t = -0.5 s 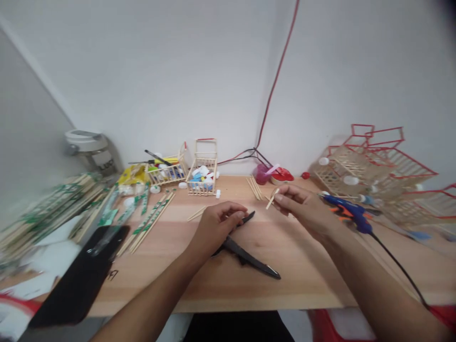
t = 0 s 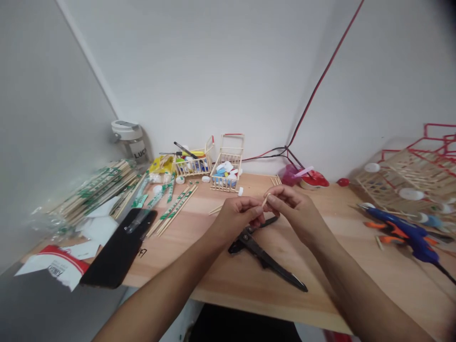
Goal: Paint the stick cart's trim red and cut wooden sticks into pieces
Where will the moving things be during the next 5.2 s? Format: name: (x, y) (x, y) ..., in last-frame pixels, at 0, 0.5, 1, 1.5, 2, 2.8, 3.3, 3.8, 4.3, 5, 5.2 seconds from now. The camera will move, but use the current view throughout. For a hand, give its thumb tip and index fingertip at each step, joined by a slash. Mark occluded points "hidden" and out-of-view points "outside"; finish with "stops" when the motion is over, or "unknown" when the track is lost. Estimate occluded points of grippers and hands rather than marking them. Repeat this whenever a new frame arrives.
black cutting pliers: (259, 251) (259, 251) (259, 251) (259, 251) (259, 251) (259, 251) (259, 251) (259, 251) (259, 251) (252, 249) (249, 242)
short wooden stick: (264, 201) (267, 209) (233, 191) (245, 198) (260, 206) (268, 211) (267, 214) (268, 211) (259, 211) (202, 206) (196, 209)
left hand: (268, 209)/(268, 215) (267, 211)/(275, 215) (229, 195)/(230, 197) (208, 211)/(212, 212) (262, 215)/(253, 218) (270, 224)/(266, 218) (270, 226)/(271, 222) (270, 221)/(272, 219) (270, 223)/(268, 229) (208, 215)/(211, 222) (200, 217)/(205, 222)
right hand: (267, 197)/(267, 199) (272, 199)/(272, 202) (263, 208)/(258, 206) (259, 215)/(261, 224) (261, 209)/(255, 211) (270, 202)/(266, 209) (268, 204)/(271, 216) (265, 211)/(267, 221) (263, 208)/(254, 213) (269, 266)/(251, 228) (269, 254)/(254, 232)

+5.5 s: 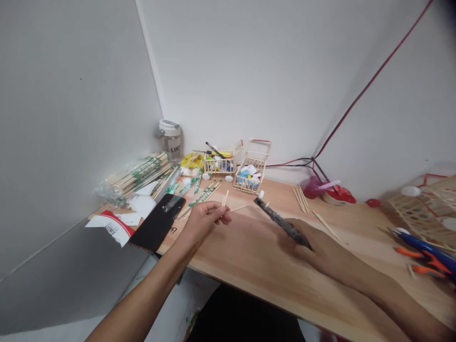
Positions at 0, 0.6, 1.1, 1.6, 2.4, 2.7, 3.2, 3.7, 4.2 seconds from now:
black cutting pliers: (281, 221) (290, 224) (287, 226) (286, 229) stops
short wooden stick: (224, 199) (267, 212) (262, 216) stops
left hand: (227, 207)/(230, 215) (272, 221)/(272, 230) (268, 227)/(263, 238) (270, 224)/(268, 232) (261, 224)/(261, 240) (260, 226)/(260, 240) (269, 225)/(266, 230) stops
right hand: (290, 241)/(279, 232) (297, 244)/(281, 236) (296, 247)/(283, 237) (294, 248)/(283, 243) (292, 247)/(289, 256) (289, 248)/(290, 257) (287, 246)/(296, 262) (287, 243)/(284, 254) (286, 243)/(285, 254)

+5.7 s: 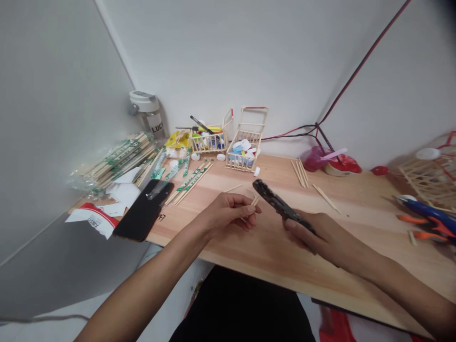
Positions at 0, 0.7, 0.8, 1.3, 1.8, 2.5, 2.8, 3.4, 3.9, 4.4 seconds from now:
black cutting pliers: (279, 205) (277, 210) (278, 210) (293, 178) (297, 184) (317, 176) (315, 176) (303, 182) (287, 192) (298, 185)
short wooden stick: (254, 200) (253, 203) (254, 203) (235, 180) (252, 191) (279, 209) (277, 206) (287, 198) hidden hidden
thin wooden stick: (234, 188) (234, 188) (234, 188) (234, 188) (242, 184) (290, 212) (290, 209) (294, 198) hidden hidden
left hand: (261, 208)/(260, 212) (259, 210)/(262, 213) (260, 211)/(261, 215) (232, 184)/(230, 189) (228, 185)/(228, 187) (277, 212)/(278, 213) (279, 210)/(278, 209) (287, 206)/(290, 205) (280, 207)/(286, 209) (263, 205)/(265, 198)
right hand: (286, 224)/(294, 239) (286, 230)/(294, 237) (283, 229)/(293, 236) (300, 183)/(287, 195) (299, 191)/(287, 200) (307, 187)/(295, 192) (302, 191)/(294, 194) (287, 200)/(286, 198) (282, 203)/(282, 205) (292, 196)/(291, 198)

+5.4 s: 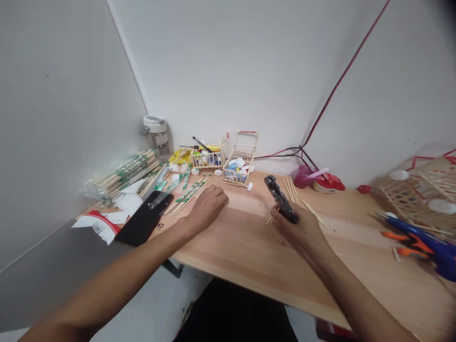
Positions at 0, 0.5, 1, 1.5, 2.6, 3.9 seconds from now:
black cutting pliers: (281, 199) (272, 191) (267, 195) (290, 186) (282, 188) (284, 191)
short wooden stick: (270, 219) (265, 202) (262, 205) (272, 207) (269, 207) (267, 219)
thin wooden stick: (269, 219) (269, 216) (269, 212) (270, 209) (269, 208) (266, 221)
left hand: (229, 202)/(227, 205) (262, 212)/(267, 213) (263, 215)/(264, 219) (252, 208)/(254, 211) (269, 214)/(271, 216) (272, 221)/(271, 225)
right hand: (276, 212)/(276, 214) (265, 205)/(265, 206) (264, 209)/(263, 208) (274, 201)/(274, 201) (267, 206)/(269, 205) (268, 209)/(268, 209)

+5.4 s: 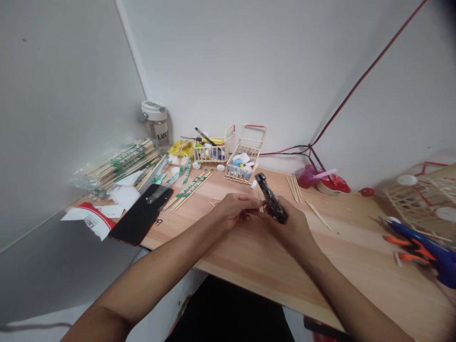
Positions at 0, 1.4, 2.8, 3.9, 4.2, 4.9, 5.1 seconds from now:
black cutting pliers: (271, 199) (263, 219) (244, 218) (229, 214) (228, 215) (232, 212) (233, 213)
short wooden stick: (261, 208) (237, 211) (226, 221) (214, 213) stops
thin wooden stick: hidden (242, 207) (230, 217) (217, 211) stops
left hand: (268, 204)/(264, 206) (241, 220)/(240, 223) (227, 225)/(227, 231) (209, 222)/(209, 229) (207, 220)/(210, 227) (207, 220)/(213, 223) (208, 220)/(214, 225)
right hand: (261, 212)/(263, 205) (266, 228)/(267, 241) (249, 227)/(264, 246) (233, 220)/(245, 235) (228, 222)/(246, 237) (231, 223)/(250, 229) (233, 224)/(248, 229)

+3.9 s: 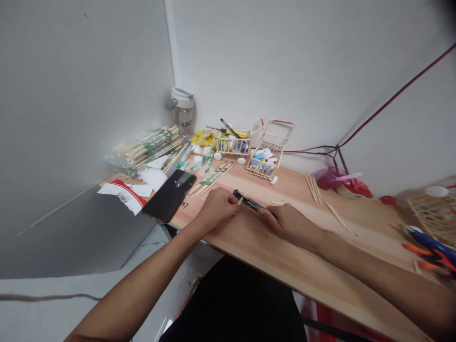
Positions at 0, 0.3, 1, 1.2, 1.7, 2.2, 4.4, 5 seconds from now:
black cutting pliers: (252, 204) (254, 204) (254, 203) (255, 204) (267, 195) (377, 190) (355, 190) (347, 193)
short wooden stick: (239, 201) (240, 201) (238, 200) (238, 200) (235, 193) hidden (407, 216) (256, 181)
thin wooden stick: (241, 200) (240, 200) (239, 199) (239, 200) (237, 194) (283, 201) stops
left hand: (234, 209)/(234, 216) (232, 207)/(235, 214) (232, 207)/(238, 211) (233, 207)/(239, 212) (233, 205)/(238, 209) (273, 198)/(273, 203) (415, 230)/(389, 233) (254, 188)/(251, 189)
right hand: (258, 209)/(267, 225) (256, 210)/(270, 226) (255, 213)/(271, 220) (256, 214)/(268, 221) (267, 207)/(284, 223) (369, 190)/(342, 197) (350, 193)/(327, 204) (343, 196)/(318, 206)

